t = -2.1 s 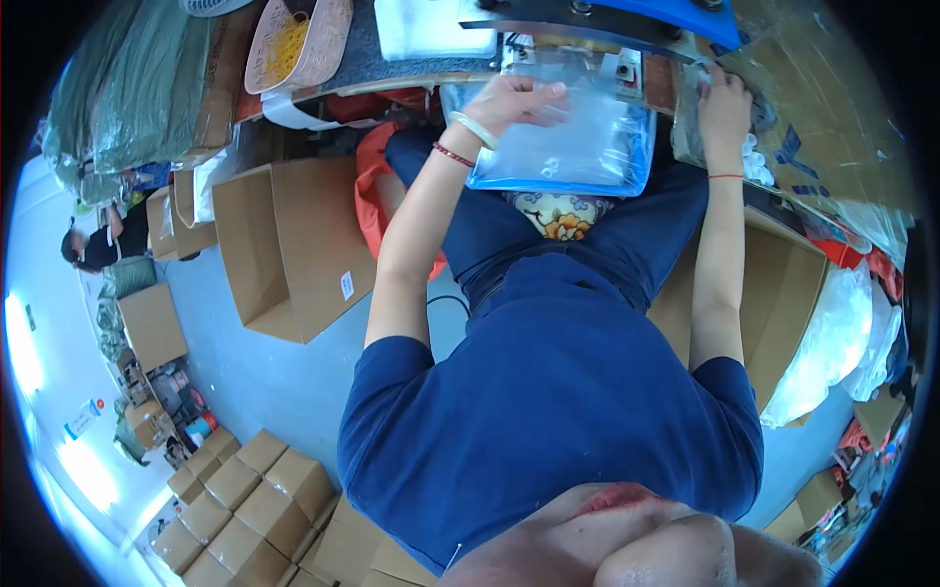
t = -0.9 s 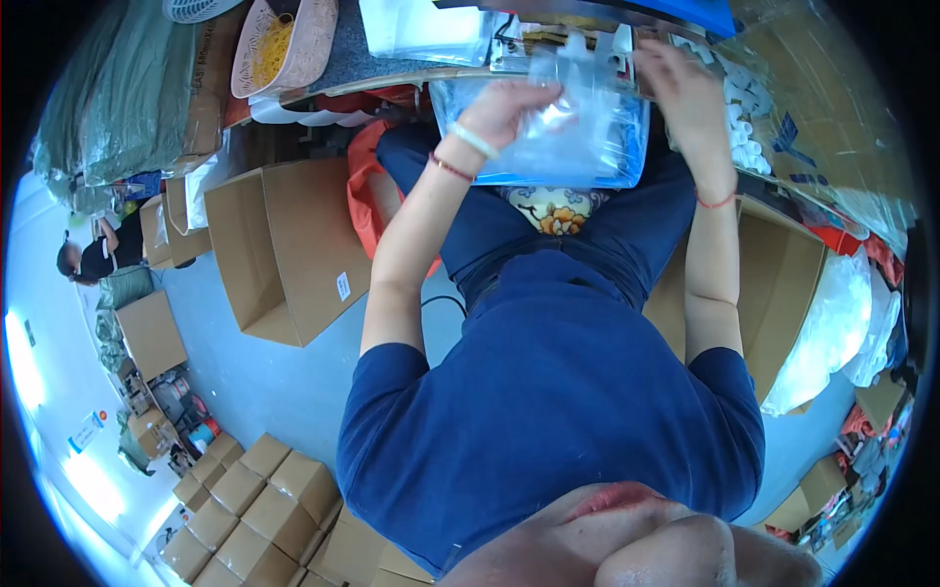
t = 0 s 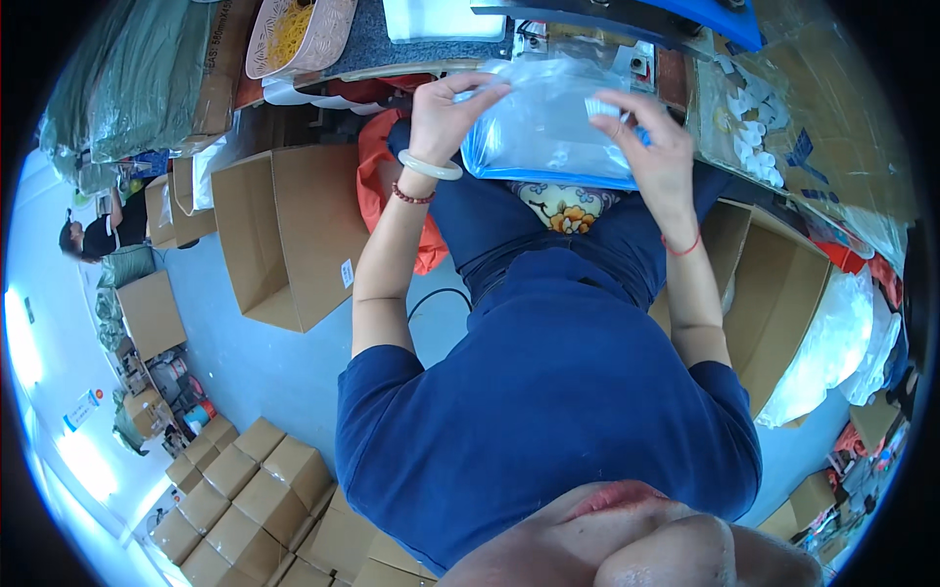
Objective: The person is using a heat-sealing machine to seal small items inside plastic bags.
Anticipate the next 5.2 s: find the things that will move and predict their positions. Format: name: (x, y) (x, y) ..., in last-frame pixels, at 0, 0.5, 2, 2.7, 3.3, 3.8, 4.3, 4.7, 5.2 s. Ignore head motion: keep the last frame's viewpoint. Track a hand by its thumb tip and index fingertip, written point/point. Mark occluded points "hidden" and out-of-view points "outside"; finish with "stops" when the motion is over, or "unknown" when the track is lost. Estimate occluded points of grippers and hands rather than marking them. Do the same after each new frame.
clear plastic bag: (514, 76) (572, 116) hidden hidden hidden hidden hidden hidden hidden
clear plastic bag: hidden hidden (508, 68) (584, 109) (589, 78) (578, 69) hidden hidden hidden
clear plastic bag: hidden hidden hidden hidden hidden (441, 53) (559, 104) (584, 74) hidden
small white plastic part: (601, 107) (615, 73) hidden hidden hidden hidden hidden hidden hidden
small white plastic part: hidden hidden (601, 103) (605, 73) hidden hidden hidden hidden hidden
small white plastic part: hidden hidden hidden hidden hidden (723, 92) (586, 81) hidden hidden
left hand: (500, 89)/(493, 80) (563, 124)/(566, 123) (493, 85)/(487, 76) (570, 116)/(574, 117) (571, 63)/(584, 67) (458, 69)/(458, 54) (538, 108)/(536, 99) (570, 67)/(582, 68) (434, 6)/outside
right hand: (601, 121)/(604, 96) (614, 89)/(615, 72) (615, 109)/(615, 89) (614, 78)/(614, 64) (721, 87)/(727, 78) (706, 96)/(712, 83) (592, 93)/(591, 73) (696, 71)/(698, 60) (719, 80)/(728, 68)

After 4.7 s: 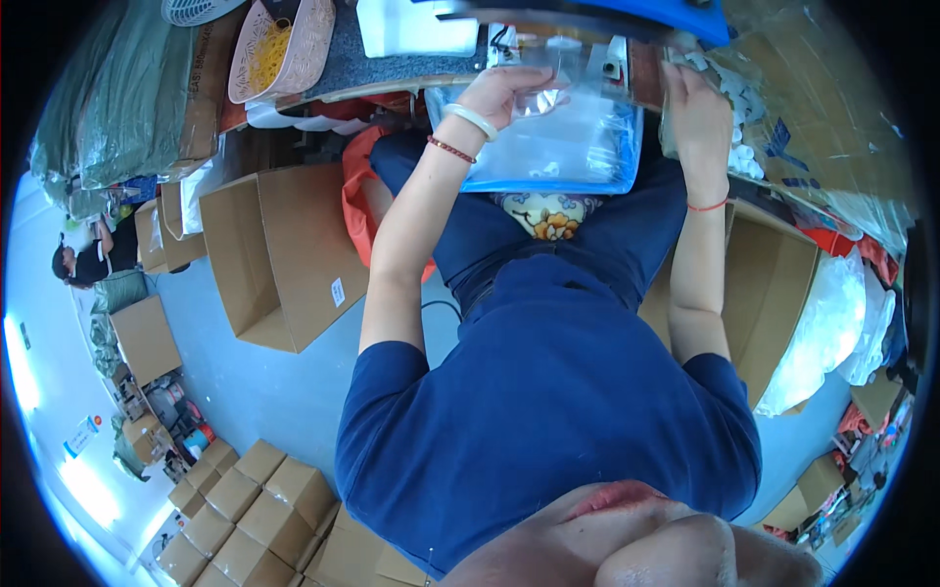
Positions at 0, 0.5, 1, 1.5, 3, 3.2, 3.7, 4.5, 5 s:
clear plastic bag: hidden hidden hidden (481, 79) (555, 81) hidden hidden hidden hidden
clear plastic bag: hidden hidden hidden hidden (429, 74) (489, 91) (558, 129) (552, 92) hidden
clear plastic bag: hidden hidden hidden hidden hidden hidden hidden (435, 73) (554, 144)
small white plastic part: hidden hidden hidden hidden (691, 87) (580, 110) (574, 75) hidden hidden
small white plastic part: hidden hidden hidden hidden hidden hidden hidden (654, 95) (579, 116)
left hand: (544, 76)/(556, 77) (409, 23)/outside (445, 40)/(418, 13) (461, 95)/(456, 83) (444, 93)/(444, 79) (469, 107)/(464, 98) (537, 120)/(549, 121) (446, 92)/(445, 82) (537, 143)/(544, 139)
right hand: (668, 70)/(671, 59) (694, 77)/(702, 64) (688, 77)/(694, 63) (671, 99)/(673, 81) (686, 95)/(687, 74) (592, 124)/(591, 101) (601, 86)/(600, 68) (649, 105)/(655, 85) (582, 116)/(580, 95)

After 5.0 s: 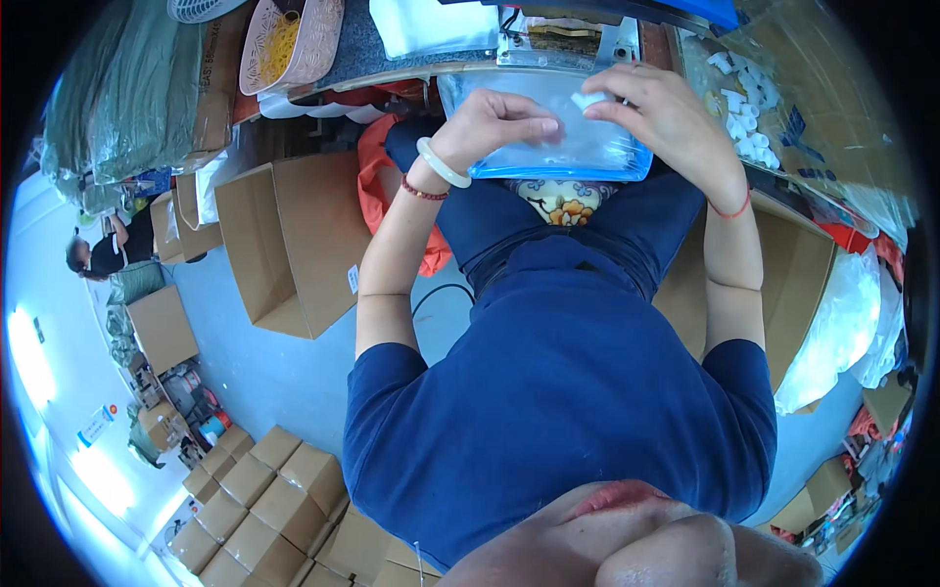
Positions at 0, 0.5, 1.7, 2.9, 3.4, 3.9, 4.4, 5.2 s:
clear plastic bag: (566, 129) (570, 69) hidden hidden hidden hidden hidden hidden
clear plastic bag: hidden hidden hidden (569, 139) (566, 76) (566, 76) hidden hidden
clear plastic bag: hidden hidden hidden hidden hidden (453, 68) (531, 81) (572, 130)
small white plastic part: hidden hidden hidden hidden hidden (706, 94) (591, 65) (585, 91)
left hand: (549, 128)/(555, 125) (537, 60)/(541, 59) (559, 74)/(571, 71) (555, 137)/(561, 136) (520, 49)/(518, 42) (462, 76)/(463, 65) (529, 97)/(526, 85) (554, 123)/(562, 121)
right hand: (592, 101)/(590, 79) (703, 60)/(709, 48) (693, 79)/(697, 64) (593, 105)/(589, 88) (699, 98)/(696, 85) (704, 88)/(716, 79) (595, 90)/(599, 59) (591, 93)/(583, 71)

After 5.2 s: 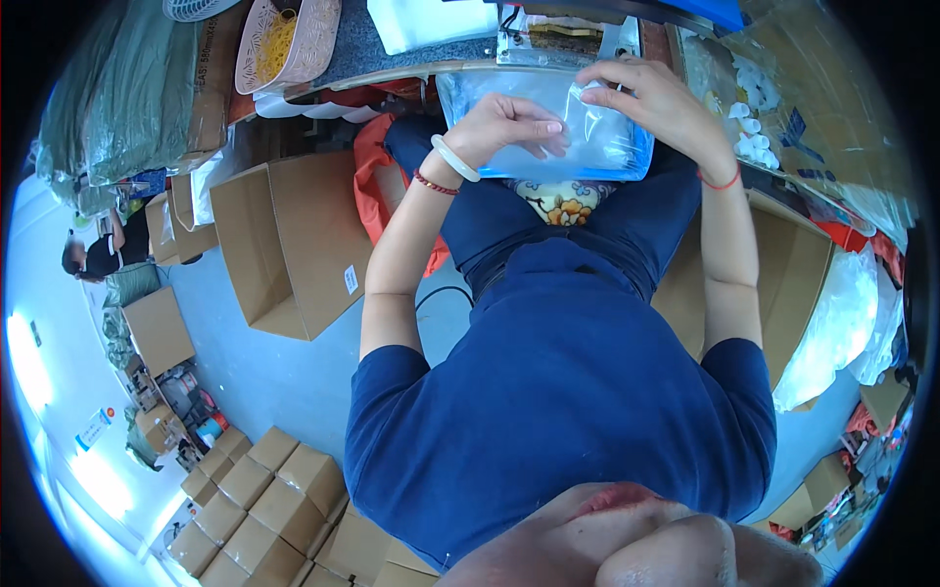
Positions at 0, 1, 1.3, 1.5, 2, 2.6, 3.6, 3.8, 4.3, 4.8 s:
clear plastic bag: hidden hidden (451, 68) (463, 59) (566, 129) (570, 70) hidden hidden hidden hidden
clear plastic bag: hidden hidden hidden hidden hidden hidden (449, 60) (427, 65) (532, 83) (570, 116)
small white plastic part: hidden hidden (724, 70) (664, 81) (596, 101) hidden hidden hidden hidden hidden
small white plastic part: hidden hidden hidden hidden hidden hidden (604, 112) (588, 102) (599, 64) (587, 57)
left hand: (555, 123)/(563, 121) (462, 25)/outside (468, 76)/(460, 47) (463, 76)/(460, 65) (551, 134)/(556, 132) (549, 65)/(562, 73) (444, 73)/(444, 63) (440, 57)/(442, 47) (518, 105)/(520, 92) (555, 115)/(570, 115)
right hand: (593, 93)/(584, 70) (704, 72)/(710, 60) (716, 62)/(726, 50) (658, 93)/(662, 74) (600, 102)/(599, 79) (697, 77)/(691, 58) (605, 117)/(607, 97) (588, 119)/(589, 99) (596, 92)/(598, 62) (617, 71)/(618, 55)

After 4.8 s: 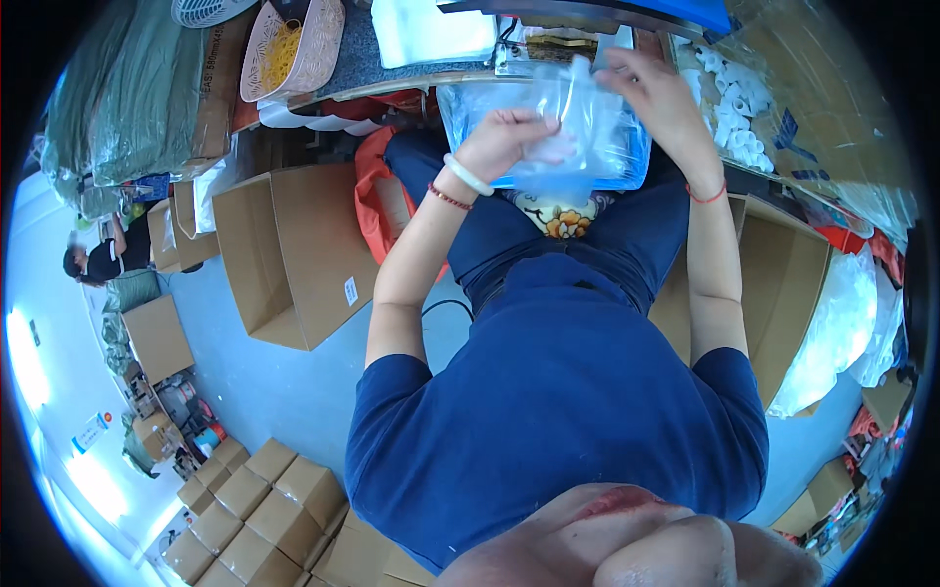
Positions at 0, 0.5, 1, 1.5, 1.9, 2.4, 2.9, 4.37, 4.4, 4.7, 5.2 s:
clear plastic bag: (567, 126) (559, 83) hidden hidden hidden hidden hidden hidden hidden hidden hidden
clear plastic bag: hidden hidden (481, 68) (559, 133) (568, 78) (561, 76) hidden hidden hidden hidden hidden
clear plastic bag: hidden hidden hidden hidden hidden (475, 66) (566, 143) hidden hidden hidden hidden
clear plastic bag: hidden hidden hidden hidden hidden hidden hidden (564, 139) (562, 138) (567, 90) (561, 83)
small white plastic part: hidden hidden (593, 103) (578, 87) hidden hidden hidden hidden hidden hidden hidden
left hand: (552, 124)/(567, 125) (500, 65)/(491, 53) (472, 94)/(466, 83) (543, 122)/(556, 124) (533, 69)/(538, 68) (461, 89)/(456, 81) (544, 141)/(555, 140) (545, 139)/(551, 137) (549, 136)/(557, 136) (556, 78)/(568, 80) (465, 81)/(460, 59)
right hand: (611, 80)/(613, 64) (692, 77)/(698, 62) (604, 109)/(602, 86) (587, 89)/(579, 72) (692, 76)/(690, 60) (608, 115)/(606, 92) (587, 105)/(581, 85) (581, 103)/(570, 81) (586, 100)/(576, 78) (692, 78)/(684, 63) (703, 74)/(714, 64)

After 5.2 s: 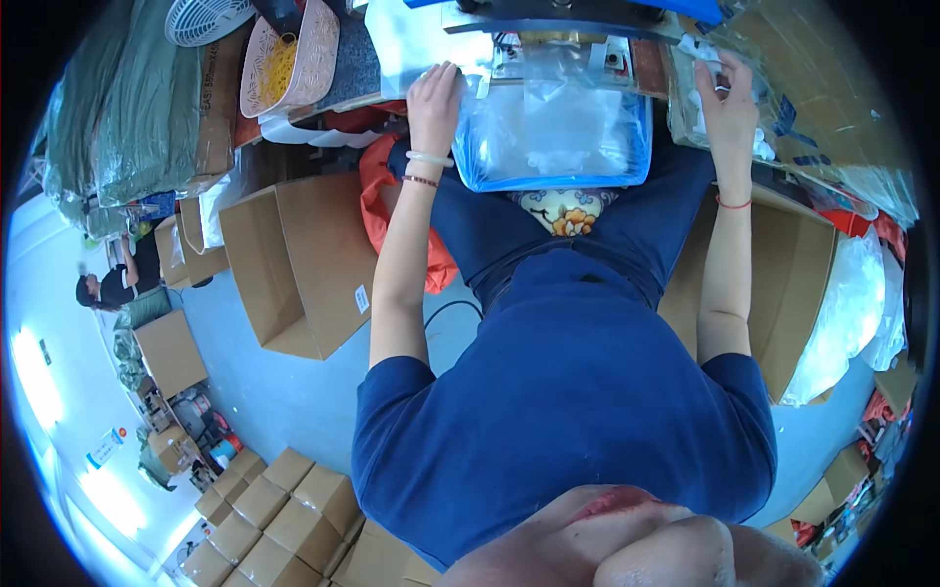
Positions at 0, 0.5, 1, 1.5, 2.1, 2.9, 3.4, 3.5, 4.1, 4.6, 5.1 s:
clear plastic bag: (438, 68) (530, 98) (565, 79) (558, 72) hidden hidden hidden hidden hidden hidden hidden
clear plastic bag: hidden hidden hidden (444, 63) (556, 127) (564, 85) hidden hidden hidden hidden hidden
clear plastic bag: hidden hidden hidden hidden hidden hidden (532, 90) (538, 105) (565, 85) (555, 80) hidden
clear plastic bag: hidden hidden hidden hidden hidden hidden hidden hidden hidden (438, 81) (558, 136)
small white plastic part: (707, 56) (570, 84) hidden hidden hidden hidden hidden hidden hidden hidden hidden
small white plastic part: hidden hidden hidden (719, 66) (579, 98) hidden hidden hidden hidden hidden hidden
small white plastic part: hidden hidden hidden hidden hidden (691, 67) (586, 79) (573, 89) hidden hidden hidden
small white plastic part: hidden hidden hidden hidden hidden hidden hidden hidden hidden (678, 80) (580, 103)
left hand: (463, 85)/(457, 64) (513, 112)/(510, 99) (549, 69)/(561, 68) (455, 82)/(454, 67) (533, 130)/(538, 123) (462, 76)/(452, 51) (512, 116)/(507, 106) (530, 125)/(528, 115) (553, 78)/(564, 79) (451, 97)/(449, 85) (540, 138)/(545, 132)
right hand: (698, 65)/(708, 54) (574, 109)/(574, 80) (692, 85)/(692, 73) (724, 73)/(724, 57) (587, 105)/(582, 79) (689, 73)/(687, 46) (584, 106)/(585, 76) (585, 102)/(583, 72) (696, 69)/(699, 56) (670, 83)/(674, 65) (583, 112)/(579, 88)

